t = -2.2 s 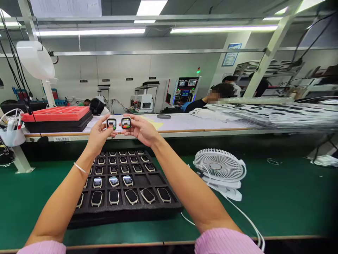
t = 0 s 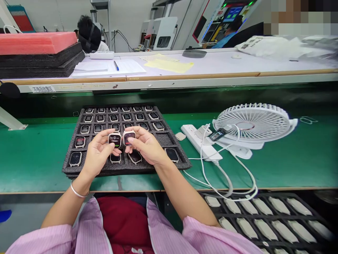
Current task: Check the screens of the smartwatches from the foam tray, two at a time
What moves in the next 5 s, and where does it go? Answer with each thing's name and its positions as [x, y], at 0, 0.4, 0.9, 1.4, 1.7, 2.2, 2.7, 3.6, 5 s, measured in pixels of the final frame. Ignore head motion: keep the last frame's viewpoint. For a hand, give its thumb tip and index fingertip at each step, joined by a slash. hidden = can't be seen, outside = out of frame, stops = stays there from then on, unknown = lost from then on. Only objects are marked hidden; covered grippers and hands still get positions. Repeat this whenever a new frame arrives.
silver square smartwatch: [115, 140] [114, 141] [116, 143] [117, 145] [120, 146] [154, 134] [148, 136] stops
silver square smartwatch: [129, 138] [129, 140] [130, 141] [131, 142] [144, 143] [174, 133] [169, 138] [162, 135] [162, 135]
silver square smartwatch: [76, 159] [76, 159] [76, 159] [76, 159] [76, 159] [76, 159] [76, 159] [102, 137] [114, 145]
silver square smartwatch: [96, 157] [96, 157] [96, 157] [96, 157] [96, 157] [96, 157] [96, 157] [121, 140] [129, 145]
left hand: [116, 143]/[114, 131] [116, 145]/[113, 132] [113, 144]/[114, 135] [113, 145]/[116, 138] [125, 146]/[120, 140] [153, 142]/[155, 131] [95, 139]/[91, 138] [111, 140]/[108, 134] [122, 147]/[117, 135]
right hand: [127, 139]/[126, 132] [129, 146]/[127, 132] [130, 148]/[127, 135] [131, 147]/[129, 138] [139, 144]/[138, 139] [169, 140]/[165, 127] [158, 145]/[152, 136] [115, 141]/[116, 137] [134, 145]/[128, 134]

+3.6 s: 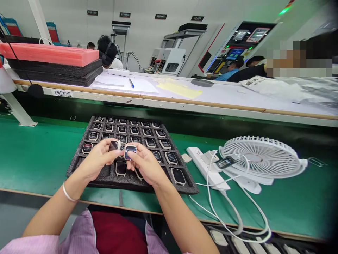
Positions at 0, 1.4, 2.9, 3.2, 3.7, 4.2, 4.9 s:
silver square smartwatch: [115, 146] [122, 156] [125, 159] [125, 159] [125, 159] [125, 159] [127, 155]
silver square smartwatch: [130, 152] [139, 157] [142, 159] [142, 159] [142, 160] [141, 160] [145, 157]
left hand: [123, 150]/[119, 144] [130, 159]/[126, 146] [133, 162]/[130, 150] [133, 163]/[130, 149] [134, 162]/[131, 149] [134, 162]/[130, 149] [129, 158]/[126, 143]
right hand: [126, 152]/[126, 148] [144, 160]/[137, 147] [147, 159]/[140, 152] [147, 160]/[139, 152] [147, 161]/[139, 154] [146, 161]/[138, 152] [146, 155]/[141, 148]

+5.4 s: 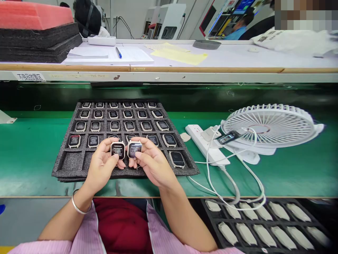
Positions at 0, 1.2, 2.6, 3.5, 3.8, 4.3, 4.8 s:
silver square smartwatch: [118, 150] [120, 154] [120, 153] [78, 168] [115, 144] [117, 145] [118, 145]
silver square smartwatch: [135, 150] [138, 151] [137, 151] [135, 144] stops
left hand: [120, 154]/[118, 141] [120, 151]/[121, 145] [123, 153]/[121, 145] [89, 191]/[89, 131] [126, 153]/[117, 133] stops

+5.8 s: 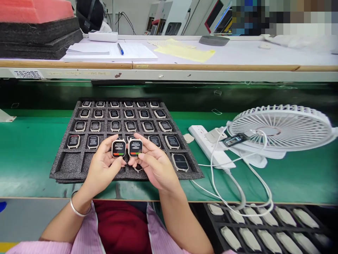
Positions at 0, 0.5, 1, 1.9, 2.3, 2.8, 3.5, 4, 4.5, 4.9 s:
silver square smartwatch: [119, 148] [118, 149] [118, 148] [120, 150] [120, 153] [120, 151] [114, 133] [108, 135] [101, 23] hidden
silver square smartwatch: [135, 147] [135, 147] [134, 147] [135, 148] [138, 149] [138, 148] [134, 130] [130, 131] [145, 21] hidden
left hand: [125, 157]/[118, 137] [124, 157]/[118, 137] [124, 157]/[118, 137] [122, 158]/[120, 138] [119, 155]/[121, 142] [116, 153]/[121, 141] [115, 139]/[114, 118] [109, 141]/[108, 118] [96, 24]/outside unknown
right hand: [136, 153]/[132, 134] [136, 154]/[132, 134] [136, 154]/[132, 134] [134, 156]/[133, 134] [134, 151]/[133, 138] [133, 154]/[134, 136] [139, 122]/[130, 119] [138, 120]/[126, 118] outside unknown

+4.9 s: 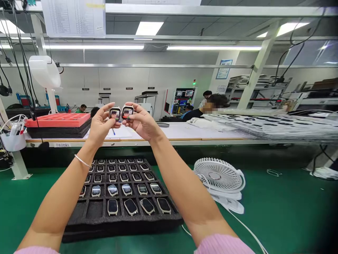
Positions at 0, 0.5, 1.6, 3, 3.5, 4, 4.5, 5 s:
silver square smartwatch: [115, 114] [115, 111] [114, 181] [114, 192] [114, 191] [113, 191] [80, 207] [79, 205]
silver square smartwatch: [128, 112] [129, 109] [124, 179] [129, 190] [128, 191] [128, 190] [98, 203] hidden
left hand: [116, 120]/[114, 104] [121, 117]/[115, 101] [118, 184]/[114, 173] [114, 194]/[114, 183] [113, 194]/[113, 183] [118, 199]/[114, 184] [80, 212]/[80, 196] [117, 206]/[110, 206]
right hand: [128, 116]/[126, 105] [129, 116]/[127, 101] [124, 183]/[122, 172] [132, 186]/[128, 185] [128, 196]/[127, 183] [130, 195]/[128, 184] [97, 213]/[96, 198] [130, 203]/[134, 201]

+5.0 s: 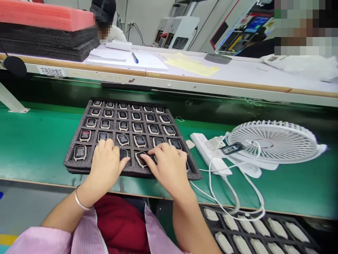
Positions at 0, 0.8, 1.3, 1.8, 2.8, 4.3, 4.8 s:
silver square smartwatch: [123, 155] [129, 128] [127, 136] [129, 139] [130, 140] stops
silver square smartwatch: [142, 159] [142, 136] [142, 141] [144, 142] [145, 144] stops
left hand: [124, 156]/[117, 154] [137, 130]/[131, 125] [133, 139]/[131, 127] [136, 144]/[131, 132] [138, 144]/[132, 134] stops
right hand: [141, 154]/[145, 152] [148, 134]/[139, 128] [145, 144]/[138, 134] [149, 142]/[143, 131] [151, 147]/[144, 135] stops

